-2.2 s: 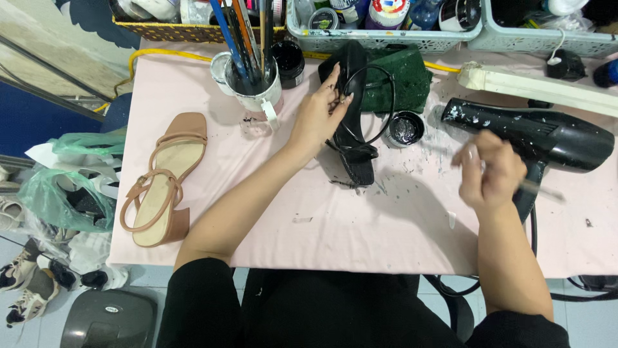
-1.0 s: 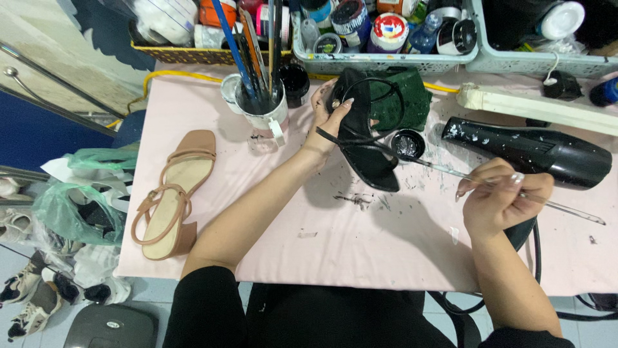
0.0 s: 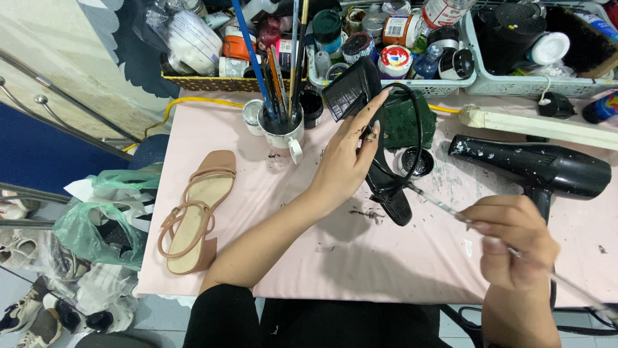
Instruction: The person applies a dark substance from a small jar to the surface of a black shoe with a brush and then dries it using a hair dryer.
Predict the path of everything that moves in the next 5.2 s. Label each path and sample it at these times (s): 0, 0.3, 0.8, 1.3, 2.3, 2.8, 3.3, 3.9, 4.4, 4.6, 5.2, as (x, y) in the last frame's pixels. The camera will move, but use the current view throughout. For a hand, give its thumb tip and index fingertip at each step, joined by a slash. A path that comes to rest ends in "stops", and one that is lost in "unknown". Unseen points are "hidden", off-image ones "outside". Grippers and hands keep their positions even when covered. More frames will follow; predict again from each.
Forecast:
black heeled sandal: (375, 145) (373, 147) (373, 148) (371, 151) (372, 147) (378, 133) (380, 126) (377, 103) (386, 123) (392, 124) (398, 134)
thin clear-handled paintbrush: (507, 246) (475, 260) (465, 263) (466, 268) (481, 249) (525, 223) (476, 243) (549, 204) (506, 177) (466, 166) (464, 168)
left hand: (377, 135)/(383, 93) (376, 135)/(383, 91) (373, 140)/(382, 95) (372, 140)/(380, 95) (373, 134)/(382, 91) (373, 129)/(376, 89) (368, 125)/(374, 88) (370, 134)/(324, 79) (369, 158)/(357, 112) (373, 156)/(360, 129) (369, 161)/(368, 123)
right hand: (484, 221)/(491, 224) (442, 226)/(453, 225) (431, 233)/(449, 236) (432, 232)/(446, 236) (455, 219)/(458, 221) (532, 220)/(533, 219) (457, 217)/(458, 217) (568, 206)/(560, 209) (498, 168)/(497, 175) (456, 159)/(460, 164) (445, 161)/(448, 166)

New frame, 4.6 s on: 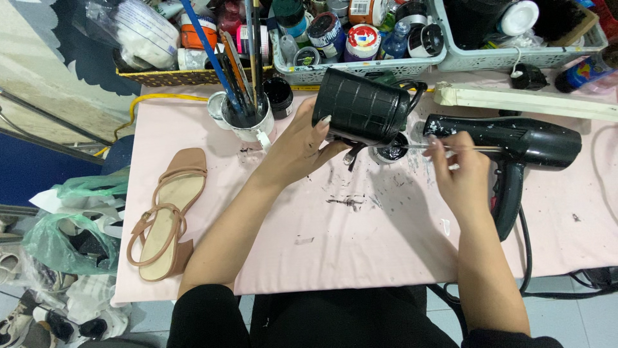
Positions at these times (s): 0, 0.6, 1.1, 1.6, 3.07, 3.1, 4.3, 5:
black heeled sandal: (364, 111) (373, 120) (336, 104) (351, 104) (336, 102) (336, 101) (336, 98) (334, 121)
thin clear-handled paintbrush: (446, 148) (444, 150) (482, 155) (434, 191) (409, 216) (410, 216) (429, 187) (505, 183)
left hand: (349, 145)/(328, 120) (347, 151)/(340, 112) (347, 131)/(290, 63) (361, 148)/(359, 98) (352, 135)/(332, 81) (352, 135)/(332, 81) (348, 139)/(328, 80) (331, 111)/(272, 53)
right hand: (436, 142)/(440, 147) (424, 144)/(428, 149) (475, 142)/(472, 152) (422, 178)/(425, 182) (386, 199)/(393, 200) (387, 198)/(392, 201) (413, 176)/(419, 180) (518, 185)/(515, 187)

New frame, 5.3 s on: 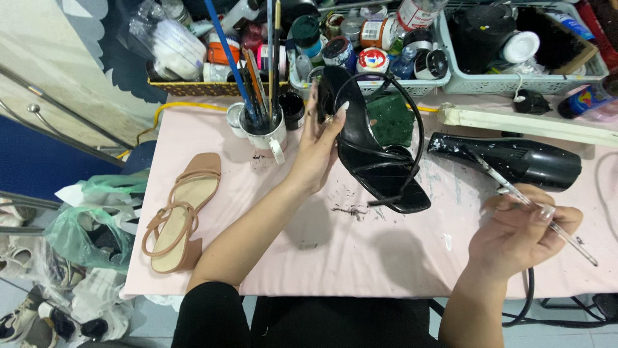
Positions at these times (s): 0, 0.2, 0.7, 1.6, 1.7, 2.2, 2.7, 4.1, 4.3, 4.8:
black heeled sandal: (362, 143) (374, 148) (383, 154) (380, 155) (380, 155) (380, 155) (378, 155) stops
thin clear-handled paintbrush: (531, 205) (555, 221) (524, 234) (490, 240) (502, 239) (511, 235) (496, 238) (471, 243) (481, 244) (532, 199)
left hand: (341, 115)/(315, 81) (347, 117)/(354, 104) (357, 125)/(372, 126) (359, 124)/(359, 113) (359, 125)/(356, 112) (358, 126)/(353, 110) (357, 127)/(350, 110) (356, 128)/(345, 111) (356, 128)/(344, 110) (354, 126)/(356, 115)
right hand: (545, 210)/(541, 215) (564, 225)/(565, 229) (549, 231)/(561, 236) (475, 216)/(494, 223) (475, 213)/(498, 220) (479, 211)/(503, 216) (462, 207)/(473, 214) (429, 214)/(453, 217) (429, 211)/(452, 217) (572, 192)/(569, 197)

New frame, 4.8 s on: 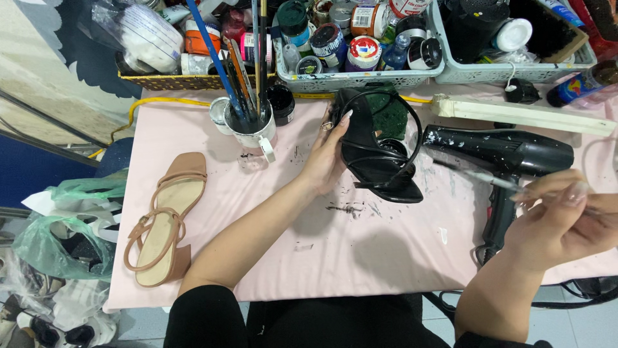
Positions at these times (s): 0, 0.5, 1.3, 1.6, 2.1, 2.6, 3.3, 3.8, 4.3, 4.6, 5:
black heeled sandal: (367, 149) (367, 151) (368, 148) (366, 148) (363, 147) (354, 141) (332, 130) (334, 129) (332, 123) (346, 115) (357, 112)
thin clear-handled paintbrush: (531, 193) (505, 211) (499, 224) (510, 230) (507, 221) (438, 154) (480, 198) (411, 213) (483, 224) (484, 181) (416, 169)
left hand: (345, 119)/(346, 107) (346, 123)/(356, 113) (345, 124)/(354, 118) (345, 123)/(350, 114) (343, 122)/(318, 108) (342, 119)/(303, 83) (344, 122)/(308, 71) (342, 121)/(309, 76) (343, 121)/(308, 69) (363, 141)/(343, 82) (361, 159)/(364, 94)
right hand: (572, 186)/(568, 190) (502, 183)/(511, 196) (499, 191)/(502, 208) (506, 194)/(512, 209) (496, 186)/(510, 205) (425, 152)/(433, 152) (468, 177)/(472, 185) (398, 193)/(408, 203) (481, 200)/(480, 213) (470, 164)/(477, 175) (386, 157)/(400, 163)

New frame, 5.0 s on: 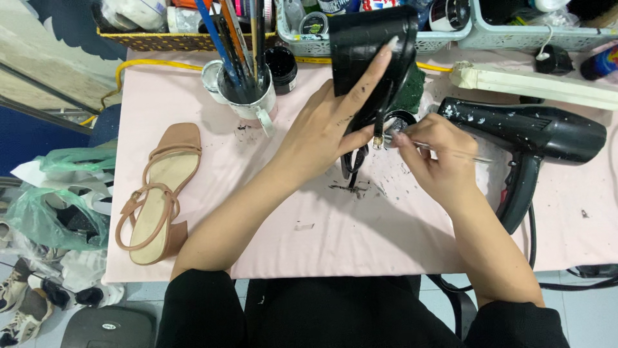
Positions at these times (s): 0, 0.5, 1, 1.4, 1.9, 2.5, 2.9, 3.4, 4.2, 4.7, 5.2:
black heeled sandal: (372, 82) (374, 83) (378, 83) (385, 90) (385, 94) (382, 92) (355, 73) (334, 58) (363, 77) (341, 67) (320, 91)
thin clear-handled paintbrush: (435, 149) (424, 155) (431, 164) (413, 160) (422, 158) (425, 154) (520, 116) (431, 128) hidden hidden (427, 136)
black hair dryer: (529, 131) (529, 131) (529, 131) (529, 131) (529, 131) (529, 131) (529, 131) (529, 131) (562, 129) (538, 111) (580, 136)
left hand: (372, 136)/(382, 59) (370, 144)/(386, 69) (361, 145)/(393, 77) (365, 150)/(402, 95) (364, 150)/(403, 99) (362, 150)/(400, 95) (346, 134)/(368, 56) (334, 125)/(350, 41) (360, 133)/(378, 55) (349, 122)/(348, 25) (304, 62)/(236, 23)
right hand: (400, 135)/(416, 142) (398, 135)/(415, 146) (393, 160)/(408, 152) (385, 158)/(396, 151) (391, 152)/(403, 151) (394, 147)/(405, 148) (500, 114)/(506, 116) (451, 136)/(431, 121) (536, 189)/(555, 180) (523, 161)/(538, 152) (524, 191)/(550, 186)

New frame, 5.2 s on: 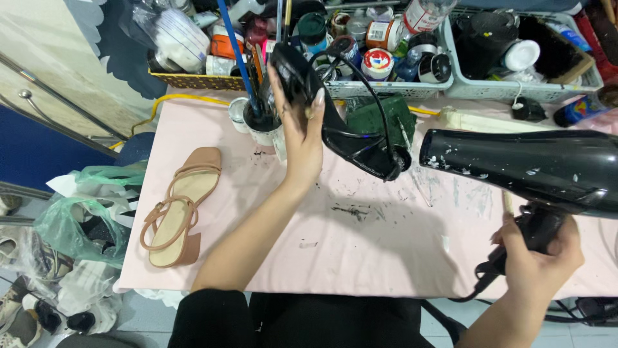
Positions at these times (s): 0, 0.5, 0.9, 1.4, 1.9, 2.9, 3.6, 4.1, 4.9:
black heeled sandal: (331, 121) (306, 175) (304, 174) (296, 163) (330, 133) (332, 168) (331, 170) (326, 174) (326, 174)
black hair dryer: (550, 172) (522, 187) (514, 184) (511, 190) (495, 138) (509, 176) (512, 168) (452, 135) (367, 94)
left hand: (320, 97)/(269, 66) (284, 153)/(224, 150) (286, 154)/(227, 152) (304, 156)/(245, 139) (351, 178)/(336, 124) (310, 141)/(299, 109) (329, 149)/(325, 116) (310, 181)/(312, 163) (307, 185)/(310, 173)
right hand: (508, 219)/(530, 215) (489, 224)/(514, 211) (496, 217)/(512, 211) (496, 218)/(524, 206) (487, 182)/(500, 169) (512, 213)/(528, 201) (499, 205)/(518, 185) (467, 180)/(478, 157) (411, 135)/(404, 101)

